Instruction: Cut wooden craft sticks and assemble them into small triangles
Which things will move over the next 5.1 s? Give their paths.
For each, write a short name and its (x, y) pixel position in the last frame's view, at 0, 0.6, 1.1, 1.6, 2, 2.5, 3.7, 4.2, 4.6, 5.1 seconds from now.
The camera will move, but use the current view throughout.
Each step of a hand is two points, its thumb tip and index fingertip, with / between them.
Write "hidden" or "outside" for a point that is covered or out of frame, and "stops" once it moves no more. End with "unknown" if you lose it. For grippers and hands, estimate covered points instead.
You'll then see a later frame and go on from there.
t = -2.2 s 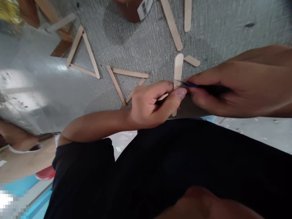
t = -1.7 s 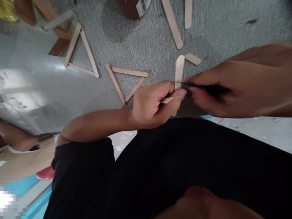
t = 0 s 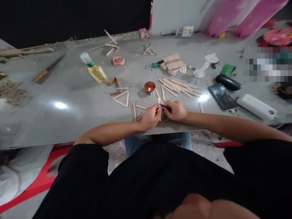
wooden craft stick: (160, 106) (161, 106) (155, 103) (155, 101) (157, 99) (158, 101) (158, 109) (159, 113) (159, 109) (159, 109)
blue craft knife: (166, 108) (167, 107) (161, 105) (161, 103) (163, 101) (164, 102) (162, 111) stops
left hand: (163, 108)/(160, 114) (164, 110)/(161, 112) (160, 108)/(157, 109) (158, 105)/(154, 110) (159, 104)/(157, 106) (161, 104)/(158, 108) (159, 110)/(156, 117) (161, 117)/(158, 121) (159, 113)/(159, 117) (160, 111)/(157, 117)
right hand: (161, 111)/(161, 104) (162, 111)/(160, 104) (158, 110)/(155, 102) (156, 107)/(155, 101) (161, 102)/(158, 99) (160, 103)/(158, 99) (160, 113)/(159, 114) (163, 116)/(159, 119) (162, 110)/(163, 115) (163, 111)/(163, 116)

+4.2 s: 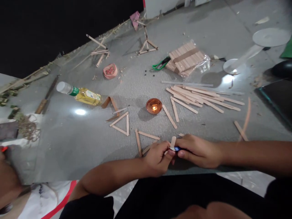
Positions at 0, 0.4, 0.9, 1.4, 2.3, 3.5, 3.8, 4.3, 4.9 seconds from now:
short cut piece of craft stick: hidden (164, 149) (164, 155) (166, 154) (165, 153) (161, 154) stops
left hand: (176, 156)/(172, 160) (173, 149)/(173, 153) (174, 150)/(171, 159) (177, 156)/(174, 159) (176, 152)/(175, 155) (175, 150)/(176, 151) stops
right hand: (179, 158)/(174, 160) (177, 149)/(178, 153) (178, 150)/(179, 156) (180, 153)/(179, 157) (179, 150)/(181, 155) (178, 149)/(176, 151) stops

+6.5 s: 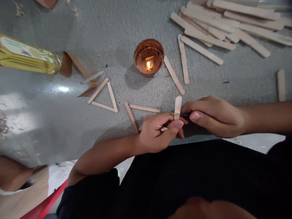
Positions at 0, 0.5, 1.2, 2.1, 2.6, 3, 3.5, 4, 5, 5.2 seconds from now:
wooden craft stick: (177, 116) (178, 119) (178, 121) (176, 121) (175, 120) (176, 120) (180, 124) (181, 123) (177, 119) (177, 120)
blue craft knife: (187, 115) (188, 118) (188, 118) (185, 118) (185, 118) (186, 120) (188, 126) (189, 125) (186, 120) (185, 122)
short cut piece of craft stick: (164, 129) (165, 132) (166, 134) (170, 137) (171, 137) (173, 141) (176, 146) (177, 144) (166, 135) (167, 135)
left hand: (182, 126)/(189, 126) (189, 132)/(189, 129) (190, 135)/(190, 128) (186, 130)/(181, 128) (181, 127)/(177, 128) (183, 127)/(177, 130) (186, 132)/(178, 138) (185, 131)/(180, 133) (182, 130)/(187, 132) (184, 133)/(189, 134)
right hand: (190, 119)/(187, 123) (189, 123)/(186, 123) (190, 123)/(186, 124) (186, 122)/(185, 125) (186, 122)/(184, 124) (185, 124)/(183, 123) (187, 128)/(184, 124) (189, 127)/(184, 123) (187, 123)/(184, 122) (188, 124)/(183, 122)

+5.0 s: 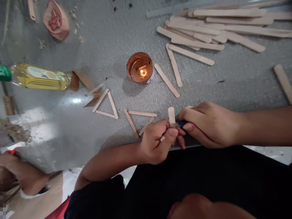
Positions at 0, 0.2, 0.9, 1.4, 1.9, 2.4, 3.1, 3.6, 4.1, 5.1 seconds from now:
wooden craft stick: (172, 123) (173, 124) (175, 123) (178, 115) (153, 109) (151, 111) (148, 110) (158, 112) (168, 114) (180, 122)
blue craft knife: (182, 123) (182, 125) (183, 124) (180, 120) (186, 106) (180, 83) (173, 75) (179, 89) (192, 108) (197, 120)
short cut piece of craft stick: (162, 139) (163, 140) (169, 140) (174, 135) (147, 123) hidden hidden hidden hidden (167, 135)
left hand: (177, 133)/(184, 135) (180, 136)/(185, 138) (181, 131)/(179, 139) (181, 129)/(177, 133) (156, 112)/(166, 114) (154, 118)/(165, 116) (154, 123)/(161, 108) (166, 121)/(171, 111) (172, 122)/(177, 119) (181, 133)/(177, 135)
right hand: (184, 126)/(182, 125) (184, 128)/(181, 125) (183, 126)/(182, 125) (180, 121)/(180, 121) (184, 113)/(172, 106) (185, 96)/(176, 68) (182, 90)/(169, 64) (190, 100)/(179, 87) (191, 111)/(181, 105) (187, 130)/(183, 124)

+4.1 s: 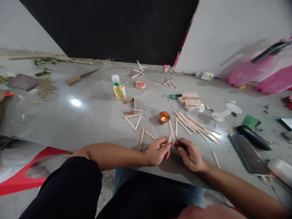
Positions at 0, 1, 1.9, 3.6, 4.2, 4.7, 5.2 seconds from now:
wooden craft stick: (170, 140) (171, 153) (169, 151) (174, 146) (170, 138) (167, 134) (167, 134)
blue craft knife: (181, 145) (182, 153) (180, 149) (188, 146) (179, 143) (179, 144) (176, 142)
short cut piece of craft stick: hidden (161, 157) (159, 154) (168, 150) (163, 142) (160, 140) (160, 140)
left hand: (172, 142)/(171, 148) (171, 158)/(166, 163) (169, 155)/(163, 159) (175, 153)/(171, 157) (172, 141)/(171, 149) (169, 137)/(170, 145) (169, 137)/(170, 144)
right hand: (179, 149)/(177, 140) (175, 155)/(174, 152) (176, 150)/(172, 150) (189, 149)/(180, 146) (177, 147)/(173, 142) (177, 147)/(171, 138) (178, 147)/(171, 137)

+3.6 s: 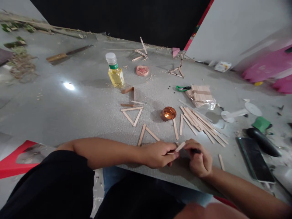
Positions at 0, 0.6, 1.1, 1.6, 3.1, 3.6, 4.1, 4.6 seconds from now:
wooden craft stick: (178, 149) (174, 140) (171, 135) (171, 136) (171, 135) (171, 136) (172, 137) (172, 138)
blue craft knife: (194, 151) (183, 146) (183, 147) (180, 145) (180, 144) (180, 144) stops
short cut piece of craft stick: (171, 153) (166, 144) (162, 142) (163, 142) (163, 142) (164, 144) (165, 149) (166, 150)
left hand: (179, 158)/(173, 161) (177, 145)/(175, 152) (173, 140)/(173, 148) (174, 140)/(174, 147) (174, 140)/(174, 147) (175, 141)/(171, 151) (175, 144)/(169, 153) (174, 145)/(168, 152)
right hand: (195, 154)/(184, 150) (181, 151)/(176, 144) (180, 149)/(175, 139) (182, 150)/(175, 138) (181, 149)/(175, 138) (181, 150)/(174, 140) (182, 152)/(175, 143) (183, 152)/(176, 145)

